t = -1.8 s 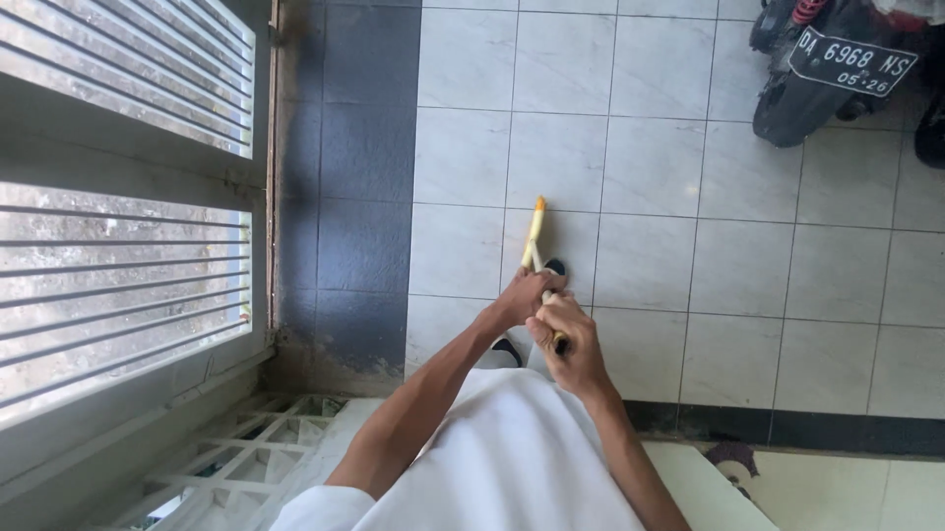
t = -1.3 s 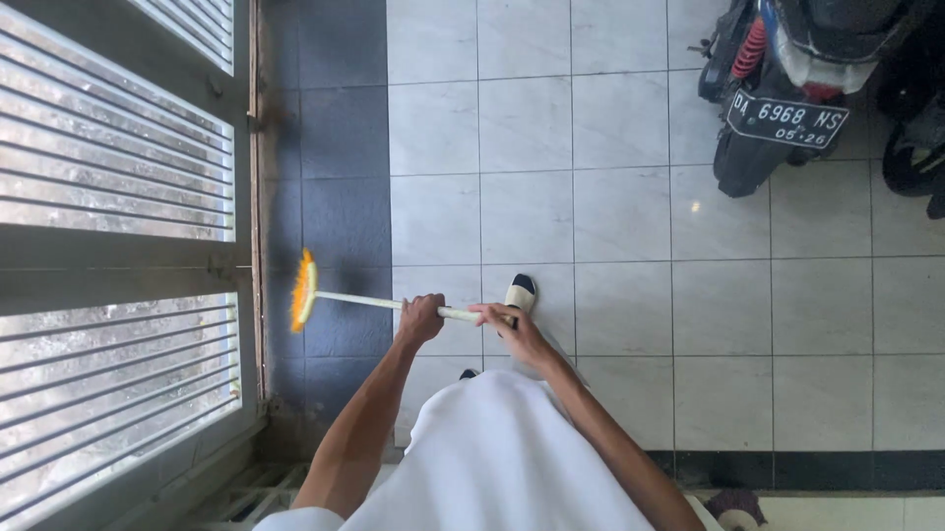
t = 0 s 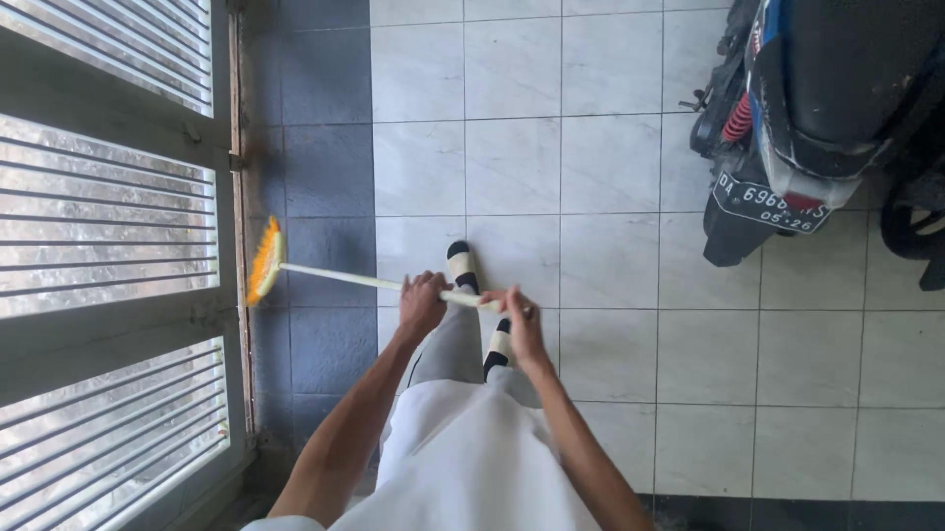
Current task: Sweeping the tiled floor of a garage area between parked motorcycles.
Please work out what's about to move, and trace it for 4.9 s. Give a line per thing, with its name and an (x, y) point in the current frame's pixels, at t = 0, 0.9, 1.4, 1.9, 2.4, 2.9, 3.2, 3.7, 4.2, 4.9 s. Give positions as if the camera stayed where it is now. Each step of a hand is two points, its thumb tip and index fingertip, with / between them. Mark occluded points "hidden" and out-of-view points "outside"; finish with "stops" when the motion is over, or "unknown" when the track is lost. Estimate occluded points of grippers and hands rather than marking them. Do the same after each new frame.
broom with orange bristles and pale handle: (376, 283) (438, 130) (447, 55) outside outside outside outside outside outside outside
left hand: (446, 291)/(447, 290) (485, 180)/(487, 176) (527, 93)/(523, 93) (643, 30)/(627, 38) (523, 26)/(515, 28) outside outside outside outside outside
right hand: (516, 287)/(505, 314) (474, 138)/(474, 169) (630, 2)/(601, 45) outside outside outside outside outside outside outside

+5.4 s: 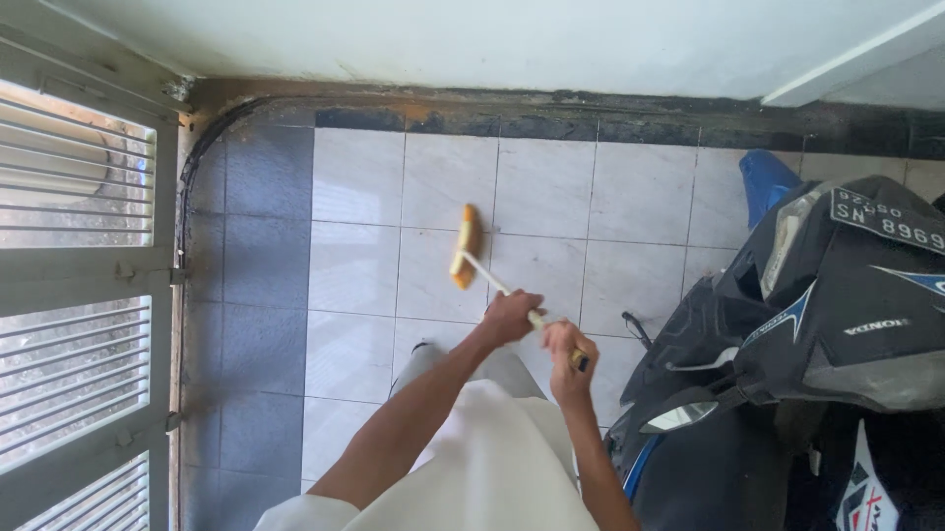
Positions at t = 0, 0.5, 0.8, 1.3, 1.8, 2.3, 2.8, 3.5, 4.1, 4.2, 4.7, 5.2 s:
broom with orange bristles and pale handle: (502, 289) (412, 234) (448, 167) (288, 138) (352, 49) (278, 23) outside outside (63, 171) (103, 188) (17, 153) outside
left hand: (540, 315)/(532, 311) (484, 246)/(482, 240) (515, 194)/(501, 203) (368, 158)/(365, 159) (439, 92)/(438, 92) (365, 49)/(363, 51) (329, 2)/outside (73, 2)/(79, 21) (102, 132)/(114, 139) (146, 159)/(145, 164) (53, 136)/(71, 138) outside
right hand: (567, 330)/(558, 352) (549, 229)/(540, 260) (466, 168)/(475, 203) (343, 107)/(353, 138) outside/(376, 29) outside outside outside outside outside/(3, 123) outside outside

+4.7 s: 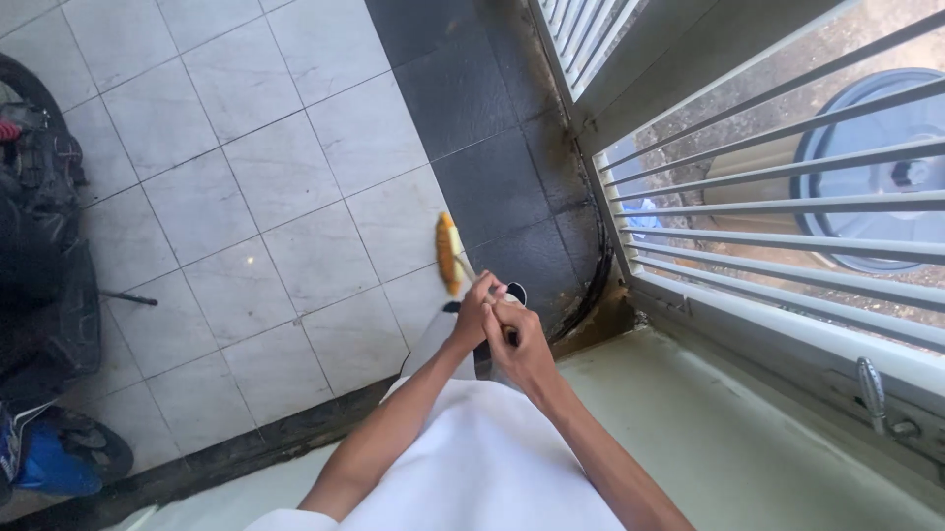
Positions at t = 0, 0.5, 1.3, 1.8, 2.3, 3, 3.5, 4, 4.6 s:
broom with orange bristles and pale handle: (472, 274) (451, 259) (262, 271) (266, 187) (159, 163) outside outside outside outside
left hand: (505, 286)/(498, 289) (477, 286)/(460, 285) (320, 271)/(318, 272) (325, 222)/(312, 213) (227, 165)/(227, 168) (248, 3)/outside outside outside outside
right hand: (482, 310)/(497, 328) (386, 341)/(417, 340) (242, 287)/(260, 309) (184, 255)/(216, 264) (174, 153)/(193, 171) (159, 19)/(191, 19) outside outside outside

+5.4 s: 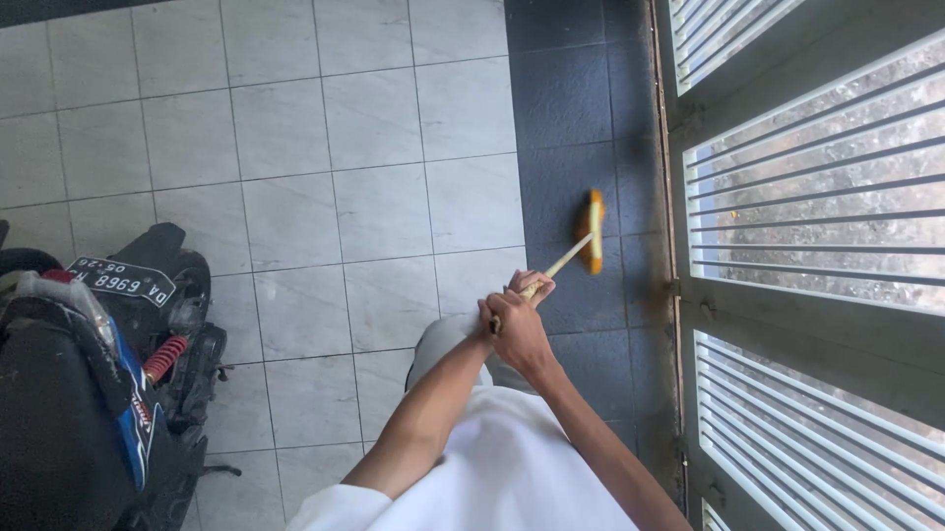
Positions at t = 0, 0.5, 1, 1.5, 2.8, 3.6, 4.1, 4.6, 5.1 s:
broom with orange bristles and pale handle: (554, 268) (468, 179) (330, 144) (477, 52) outside outside outside outside outside
left hand: (546, 302)/(559, 287) (522, 219)/(506, 217) (376, 161)/(371, 156) (472, 95)/(473, 76) outside outside outside outside outside
right hand: (483, 313)/(495, 318) (455, 213)/(485, 237) (343, 138)/(347, 155) (387, 92)/(395, 97) outside outside outside outside outside

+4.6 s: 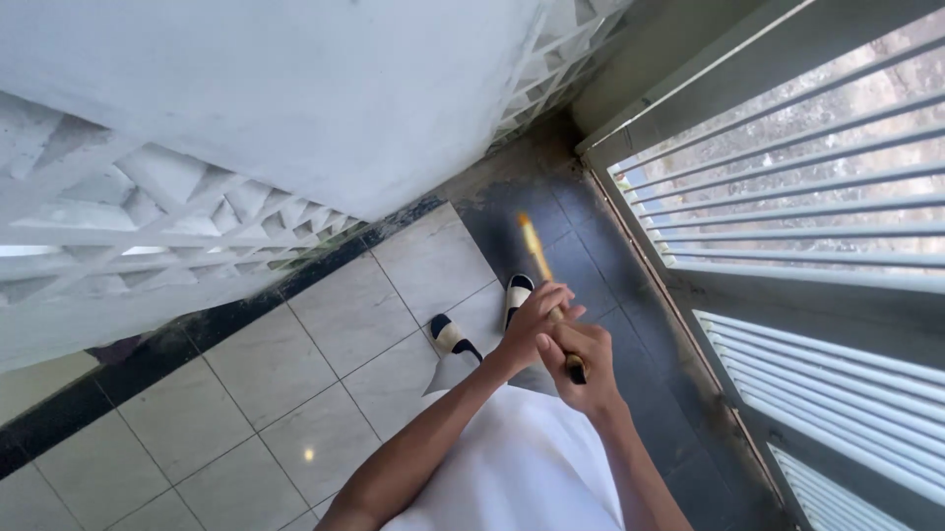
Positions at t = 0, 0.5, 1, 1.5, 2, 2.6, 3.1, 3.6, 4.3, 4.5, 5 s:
broom with orange bristles and pale handle: (546, 274) (500, 270) (651, 226) (521, 308) (247, 498) outside outside outside outside outside outside
left hand: (580, 310)/(566, 307) (538, 277)/(530, 280) (639, 257)/(635, 245) (441, 348)/(469, 336) outside/(408, 500) outside/(406, 490) outside outside outside outside outside
right hand: (538, 340)/(554, 357) (561, 285)/(558, 302) (603, 260)/(612, 264) (545, 265)/(568, 292) (223, 438)/(291, 430) outside outside outside outside outside outside

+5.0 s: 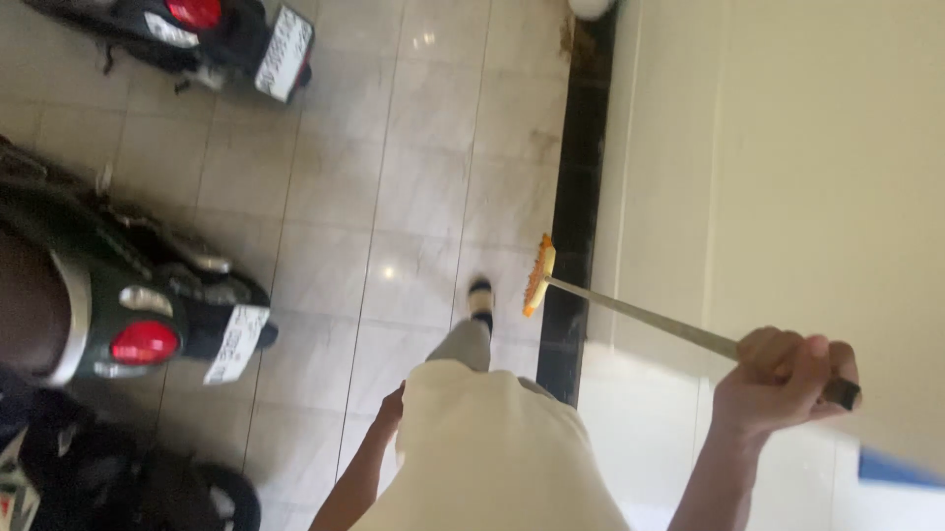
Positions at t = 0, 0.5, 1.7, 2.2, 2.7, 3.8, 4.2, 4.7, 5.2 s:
broom with orange bristles and pale handle: (657, 320) outside outside outside outside outside outside outside (377, 32)
left hand: (421, 392)/(420, 391) (410, 176)/(422, 192) outside outside outside outside outside outside (351, 80)/(355, 72)
right hand: (813, 342)/(808, 390) outside/(827, 1) outside outside outside outside outside outside outside

